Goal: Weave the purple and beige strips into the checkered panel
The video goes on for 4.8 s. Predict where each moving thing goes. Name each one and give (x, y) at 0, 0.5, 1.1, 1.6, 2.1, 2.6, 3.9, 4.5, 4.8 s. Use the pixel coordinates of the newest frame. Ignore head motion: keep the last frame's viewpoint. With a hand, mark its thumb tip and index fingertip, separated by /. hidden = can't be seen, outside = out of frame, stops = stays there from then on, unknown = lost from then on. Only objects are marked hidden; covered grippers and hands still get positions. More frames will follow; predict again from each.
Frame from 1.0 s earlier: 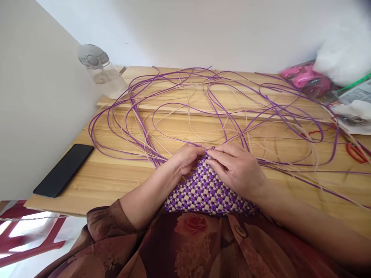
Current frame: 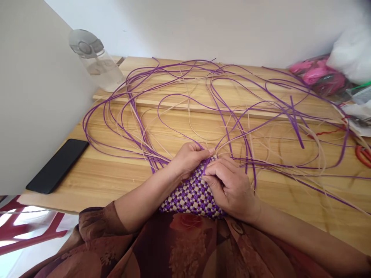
purple and beige woven panel with loose strips: (198, 192) (210, 189) (211, 189) (212, 190) stops
left hand: (222, 149)/(209, 159) (217, 145)/(210, 154) (214, 140)/(209, 153) (220, 157)/(216, 154) (213, 140)/(203, 154) (207, 137)/(203, 151) (220, 149)/(213, 158) (222, 156)/(219, 154) (218, 154)/(215, 155)
right hand: (206, 174)/(207, 180) (219, 144)/(220, 153) (250, 121)/(247, 131) (223, 144)/(215, 141) (209, 148)/(211, 152) (208, 149)/(213, 155) (217, 143)/(221, 145) (219, 139)/(205, 137) (222, 142)/(216, 145)

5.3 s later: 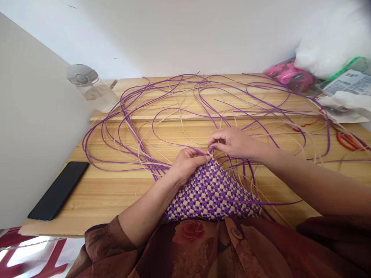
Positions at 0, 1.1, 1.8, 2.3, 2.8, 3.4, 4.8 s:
purple and beige woven panel with loose strips: (212, 195) (211, 194) (203, 202) (209, 194) (209, 193) (209, 194) (206, 193)
left hand: (214, 158)/(210, 157) (209, 152)/(201, 159) (206, 158)/(204, 158) (206, 149)/(203, 155) (206, 154)/(200, 159) (209, 153)/(203, 156) (203, 150)/(199, 153)
right hand: (212, 146)/(210, 150) (213, 162)/(221, 168) (201, 178)/(196, 178) (208, 150)/(211, 152) unknown

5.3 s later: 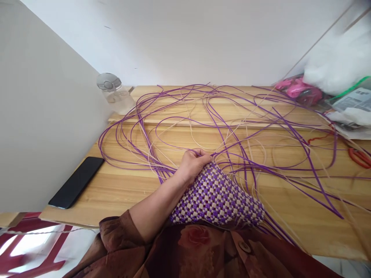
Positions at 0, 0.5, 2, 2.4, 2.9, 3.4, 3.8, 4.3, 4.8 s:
purple and beige woven panel with loose strips: (216, 199) (217, 199) (222, 186) (218, 192) (214, 193) (213, 192) (206, 192) (207, 191) (218, 191)
left hand: (214, 158)/(209, 161) (220, 161)/(212, 164) (215, 158)/(212, 160) (216, 158)/(212, 161) (215, 157)/(211, 160) (216, 155)/(213, 160) (216, 155)/(212, 162) (219, 157)/(216, 164) (215, 152)/(210, 164)

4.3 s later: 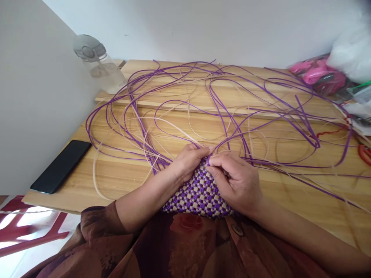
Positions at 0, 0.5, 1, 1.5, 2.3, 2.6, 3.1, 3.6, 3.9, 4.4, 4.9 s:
purple and beige woven panel with loose strips: (200, 192) (213, 192) (219, 187) (215, 190) (207, 194) (207, 192) (225, 181) (244, 193) stops
left hand: (218, 149)/(214, 156) (214, 143)/(207, 156) (217, 142)/(212, 150) (216, 146)/(208, 154) (208, 137)/(200, 150) (206, 137)/(201, 145) (183, 175)/(190, 165) (191, 183)/(191, 165) (180, 176)/(180, 164) (176, 180)/(177, 173) (175, 180)/(176, 174)
right hand: (213, 167)/(210, 168) (218, 163)/(215, 169) (212, 142)/(215, 150) (244, 120)/(249, 127) (230, 196)/(219, 178) (210, 197)/(200, 178) (218, 167)/(212, 151) (309, 182)/(293, 178) (310, 204)/(297, 196) (293, 202)/(288, 191) outside

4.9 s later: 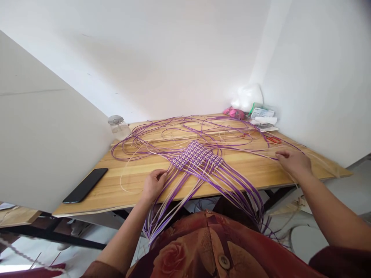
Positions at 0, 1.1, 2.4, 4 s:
purple and beige woven panel with loose strips: (197, 157) (197, 157) (197, 157) (190, 164)
left hand: (166, 173)/(167, 172) (164, 172)/(163, 172) (167, 172)/(167, 176) (177, 213)/(174, 224)
right hand: (276, 150)/(275, 154) (245, 167)/(243, 169) (233, 175)/(232, 172) (225, 205)/(230, 219)

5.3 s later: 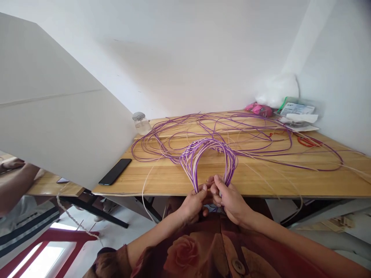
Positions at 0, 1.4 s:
purple and beige woven panel with loose strips: (201, 152) (211, 135)
left hand: (209, 183)/(215, 188) (230, 145)/(229, 156)
right hand: (215, 175)/(210, 185) (252, 165)/(250, 166)

